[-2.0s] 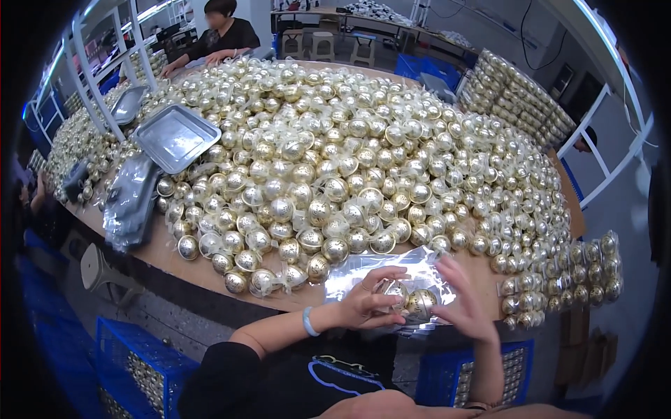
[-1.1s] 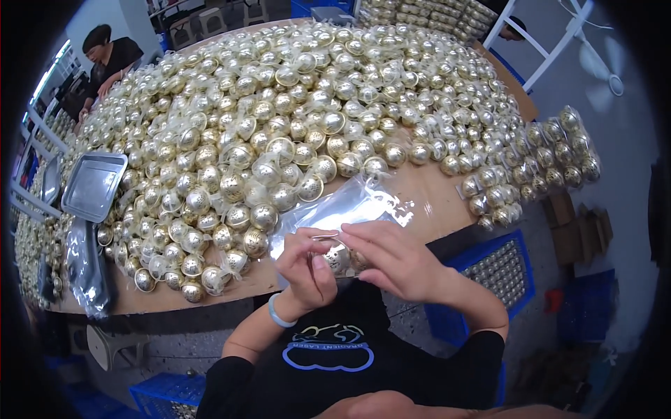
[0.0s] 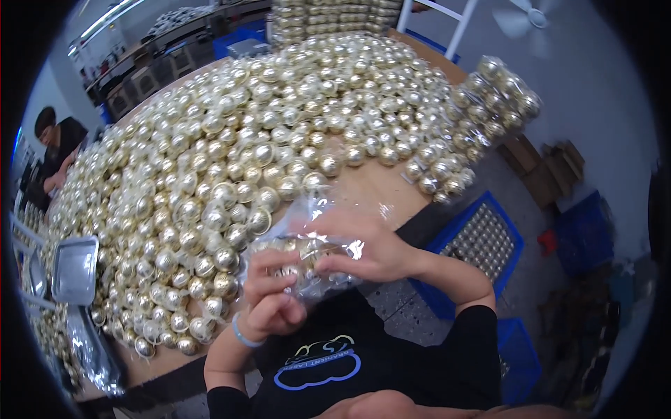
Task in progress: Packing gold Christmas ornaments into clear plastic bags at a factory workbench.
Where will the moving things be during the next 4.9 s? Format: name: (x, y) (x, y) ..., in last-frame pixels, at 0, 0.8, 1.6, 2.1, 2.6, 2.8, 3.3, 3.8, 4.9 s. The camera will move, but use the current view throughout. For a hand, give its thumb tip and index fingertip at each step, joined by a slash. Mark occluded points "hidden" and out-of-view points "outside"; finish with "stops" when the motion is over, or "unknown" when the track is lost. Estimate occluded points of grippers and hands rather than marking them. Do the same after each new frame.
clear plastic ornament bag: (309, 262) (460, 167) (441, 164) stops
stack of clear plastic bags: (312, 233) (312, 233) (301, 262) (294, 252) (295, 259) stops
clear plastic ornament bag: hidden hidden hidden hidden (296, 255) (300, 263) (281, 278) (271, 281) (277, 297)
left hand: (309, 307)/(280, 295) (303, 268)/(271, 235) (290, 222)/(282, 216) (319, 282)/(319, 253) (336, 289)/(312, 248) (331, 272)/(291, 240) (286, 311)/(230, 279) (272, 318)/(248, 309) (302, 331)/(267, 354)
right hand: (322, 256)/(306, 234) (479, 169)/(487, 167) (354, 222)/(361, 207) (348, 280)/(333, 275) (330, 248)/(327, 224) (343, 254)/(353, 224) (314, 319)/(323, 275) (301, 335)/(267, 288) (301, 317)/(296, 308)

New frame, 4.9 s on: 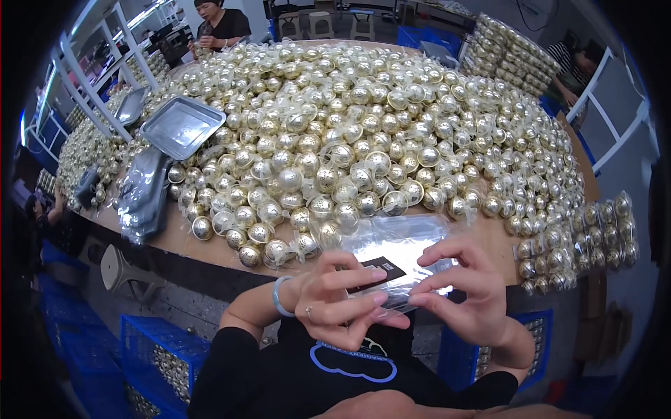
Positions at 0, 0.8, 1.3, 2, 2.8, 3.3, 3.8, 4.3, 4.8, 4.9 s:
clear plastic ornament bag: (390, 274) (407, 270) (399, 258) stops
gold ball ornament: hidden hidden hidden (306, 97) (487, 237) (378, 250) (379, 247) (376, 249) (368, 247) (367, 246)
gold ball ornament: hidden hidden hidden hidden hidden hidden (373, 164) (430, 195) (434, 277) (410, 277)
left hand: (397, 315)/(359, 315) (420, 321)/(397, 296) (389, 275)/(368, 260) (240, 138)/(230, 124) (372, 261)/(380, 219) (375, 295)/(394, 264) (381, 294)/(397, 263) (377, 293)/(395, 261) stops
right hand: (412, 303)/(417, 293) (439, 297)/(433, 260) (363, 222)/(351, 209) (303, 109)/(307, 95) (477, 248)/(488, 229) (389, 270)/(389, 248) (374, 189)/(378, 152) (449, 184)/(429, 176) (437, 293)/(435, 262) (414, 292)/(409, 263)

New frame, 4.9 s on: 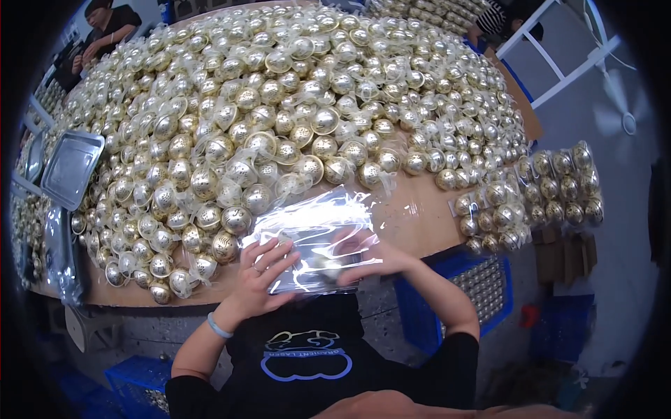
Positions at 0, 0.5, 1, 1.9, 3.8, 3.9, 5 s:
gold ball ornament: (329, 268) (279, 276) (284, 277) (286, 273) hidden hidden hidden
gold ball ornament: (368, 174) (368, 174) (409, 221) (309, 241) (302, 239) (304, 239) (310, 234)
gold ball ornament: (338, 170) (338, 170) (338, 170) (338, 170) (313, 270) stops
gold ball ornament: (414, 162) (414, 162) (414, 162) (414, 162) (414, 162) (414, 162) (371, 232)
left hand: (294, 294)/(298, 258) (295, 293)/(301, 259) (301, 292)/(301, 254) (298, 296)/(311, 262) (301, 293)/(322, 261) (301, 293)/(322, 261) (316, 289)/(327, 248)
right hand: (338, 285)/(325, 251) (379, 219)/(377, 199) (399, 242)/(409, 211) (369, 234)/(359, 217) (353, 240)/(340, 222) (364, 217)/(359, 199) (367, 255)/(377, 227)

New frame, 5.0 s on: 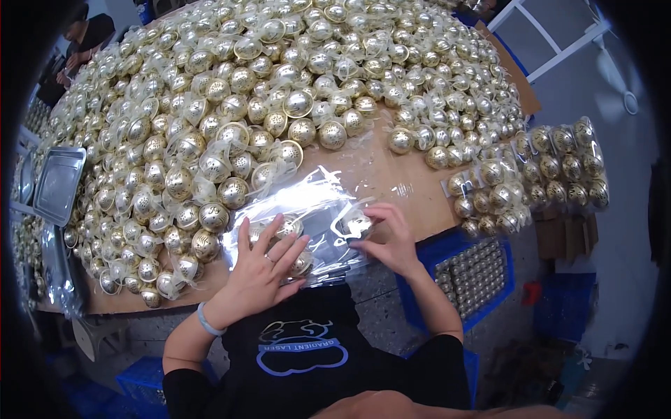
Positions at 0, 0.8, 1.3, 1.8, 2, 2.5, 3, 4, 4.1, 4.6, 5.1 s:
clear plastic ornament bag: (297, 234) (301, 232) (302, 232) (300, 240) (303, 240) (297, 230) (308, 250) (296, 271) (289, 270) (291, 289) (274, 290)
gold ball ornament: (354, 222) (319, 222) (318, 220) (318, 222) (318, 223) hidden hidden hidden hidden hidden hidden
gold ball ornament: (401, 140) (399, 144) (400, 201) (360, 235) (342, 249) (320, 237) (331, 247) (317, 272) (312, 270) (314, 283) (295, 278)
left hand: (301, 284)/(309, 241) (301, 282)/(313, 247) (298, 282)/(317, 239) (303, 281)/(320, 238) (300, 283)/(322, 243) (331, 265)/(262, 227) (310, 276)/(285, 256) (297, 292)/(257, 267) (279, 272)/(234, 240) (276, 278)/(252, 276) (245, 288)/(221, 297)
right hand: (355, 245)/(363, 215) (397, 151)/(402, 130) (385, 219)/(404, 188) (366, 259)/(358, 224) (363, 259)/(350, 233) (333, 273)/(334, 233) (329, 224)/(304, 194) (333, 289)/(315, 257) (338, 269)/(330, 236) (316, 302)/(317, 279) (296, 296)/(302, 283)

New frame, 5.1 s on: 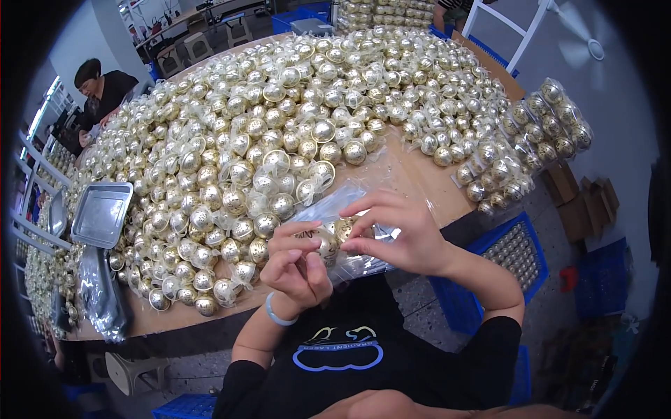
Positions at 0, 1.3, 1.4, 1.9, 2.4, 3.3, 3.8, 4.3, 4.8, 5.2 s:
stack of clear plastic bags: (341, 222) (341, 222) (341, 222) (341, 222) (336, 242) (325, 242) (333, 240) stops
clear plastic ornament bag: (333, 239) (350, 231) (354, 249) (486, 181) (499, 168) stops
clear plastic ornament bag: hidden hidden hidden hidden hidden hidden (339, 246) (333, 242) (319, 253) (319, 258)
left hand: (307, 255)/(293, 250) (343, 271)/(320, 261) (342, 277)/(319, 268) (387, 209)/(367, 170) (333, 237)/(328, 202) (356, 270)/(357, 246) (361, 272)/(346, 237) (305, 243)/(274, 199) (299, 264)/(283, 260) (288, 271)/(282, 251)
right hand: (349, 254)/(353, 240) (364, 228)/(363, 200) (368, 245)/(354, 226) (520, 189)/(524, 168) (394, 222)/(412, 195) (383, 271)/(367, 268) (365, 246)/(370, 218) (345, 276)/(360, 201) (333, 269)/(310, 239) (325, 255)/(324, 248)

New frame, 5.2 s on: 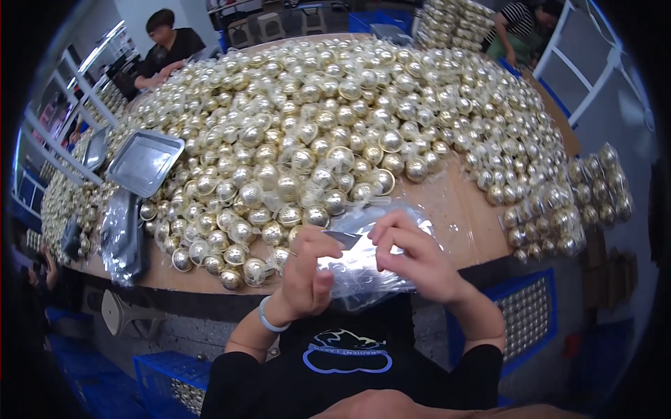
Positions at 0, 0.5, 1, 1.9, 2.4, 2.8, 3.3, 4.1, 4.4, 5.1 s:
clear plastic ornament bag: (362, 264) (364, 269) (353, 245) (372, 258) (372, 253) (375, 250) (375, 250) (373, 254) (374, 250) (382, 250)
gold ball ornament: hidden hidden hidden hidden (296, 110) (408, 163) (452, 217) (388, 273) (358, 251) (361, 244)
left hand: (339, 271)/(336, 251) (368, 313)/(342, 283) (382, 286)/(343, 303) (351, 263)/(337, 262) (327, 276)/(312, 273) (277, 110)/(258, 100) (385, 182)/(393, 164) (352, 297)/(374, 276) (359, 292)/(373, 263) (371, 288)/(377, 254)
right hand: (378, 265)/(377, 258) (382, 281)/(387, 266) (392, 277)/(393, 268) (354, 240)/(337, 228) (290, 118)/(299, 100) (411, 182)/(407, 142) (438, 240)/(462, 204) (395, 288)/(385, 262) (365, 262)/(364, 238) (424, 194)/(430, 183)

